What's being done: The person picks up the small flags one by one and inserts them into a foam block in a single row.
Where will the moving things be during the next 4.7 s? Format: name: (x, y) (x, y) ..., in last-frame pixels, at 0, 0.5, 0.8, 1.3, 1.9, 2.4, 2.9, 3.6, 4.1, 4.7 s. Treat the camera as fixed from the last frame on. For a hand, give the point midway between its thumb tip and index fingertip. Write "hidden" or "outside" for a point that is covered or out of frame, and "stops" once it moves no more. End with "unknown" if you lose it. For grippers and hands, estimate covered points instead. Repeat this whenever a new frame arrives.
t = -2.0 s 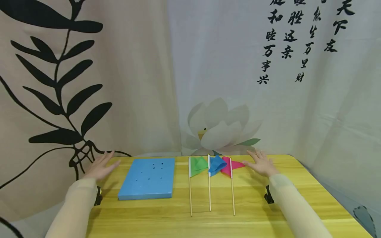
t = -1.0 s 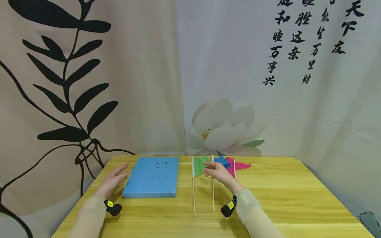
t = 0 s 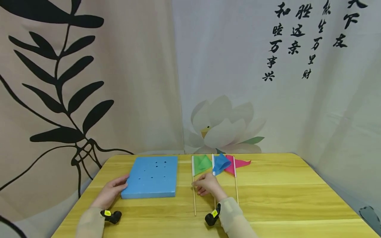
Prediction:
green pennant flag on a stick: (199, 165) (199, 165) (199, 164) (195, 163) (195, 162) (197, 154) (197, 139) (208, 117) (199, 120) (178, 125)
right hand: (190, 184) (189, 188) (191, 189) (193, 185) (191, 179) (194, 170) (195, 159) (195, 140) (179, 144) (155, 149)

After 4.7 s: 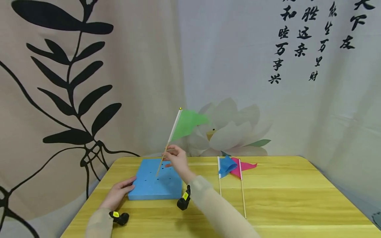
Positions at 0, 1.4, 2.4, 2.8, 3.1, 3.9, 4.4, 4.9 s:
green pennant flag on a stick: (183, 127) (157, 139) (162, 145) stops
right hand: (161, 151) (144, 161) (198, 163) (215, 180) (215, 185) (219, 190) (224, 187) (223, 181)

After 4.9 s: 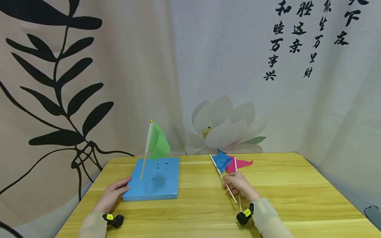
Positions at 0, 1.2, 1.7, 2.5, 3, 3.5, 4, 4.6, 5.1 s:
blue pennant flag on a stick: (221, 162) (215, 147) (220, 130) (202, 129) (189, 128) (181, 129) (174, 131) (170, 136) (176, 140)
right hand: (219, 180) (217, 167) (217, 154) (189, 154) (170, 152) (159, 153) (155, 156) (152, 161) (151, 163)

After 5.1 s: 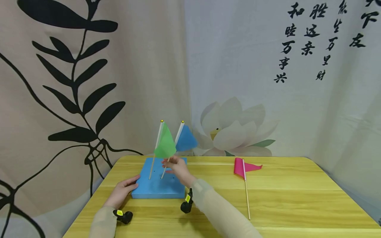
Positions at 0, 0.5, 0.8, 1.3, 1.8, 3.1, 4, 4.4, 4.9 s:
pink pennant flag on a stick: (245, 167) (245, 167) (245, 167) (245, 167) (245, 167) (254, 164) (250, 165) stops
right hand: (160, 162) (165, 162) (180, 161) (219, 170) (243, 182) (242, 193) (244, 190) (244, 188) (244, 185)

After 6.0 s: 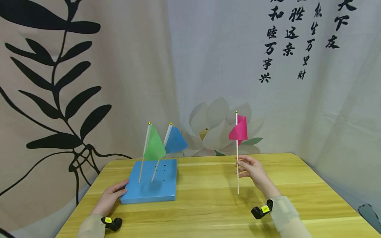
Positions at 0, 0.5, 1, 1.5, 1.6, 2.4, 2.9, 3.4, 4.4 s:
pink pennant flag on a stick: (239, 130) (249, 129) (251, 125) (231, 128) (228, 128) (196, 129) (187, 132) (187, 132) (182, 136)
right hand: (232, 160) (231, 155) (226, 152) (205, 151) (201, 150) (174, 154) (167, 157) (167, 158) (181, 157)

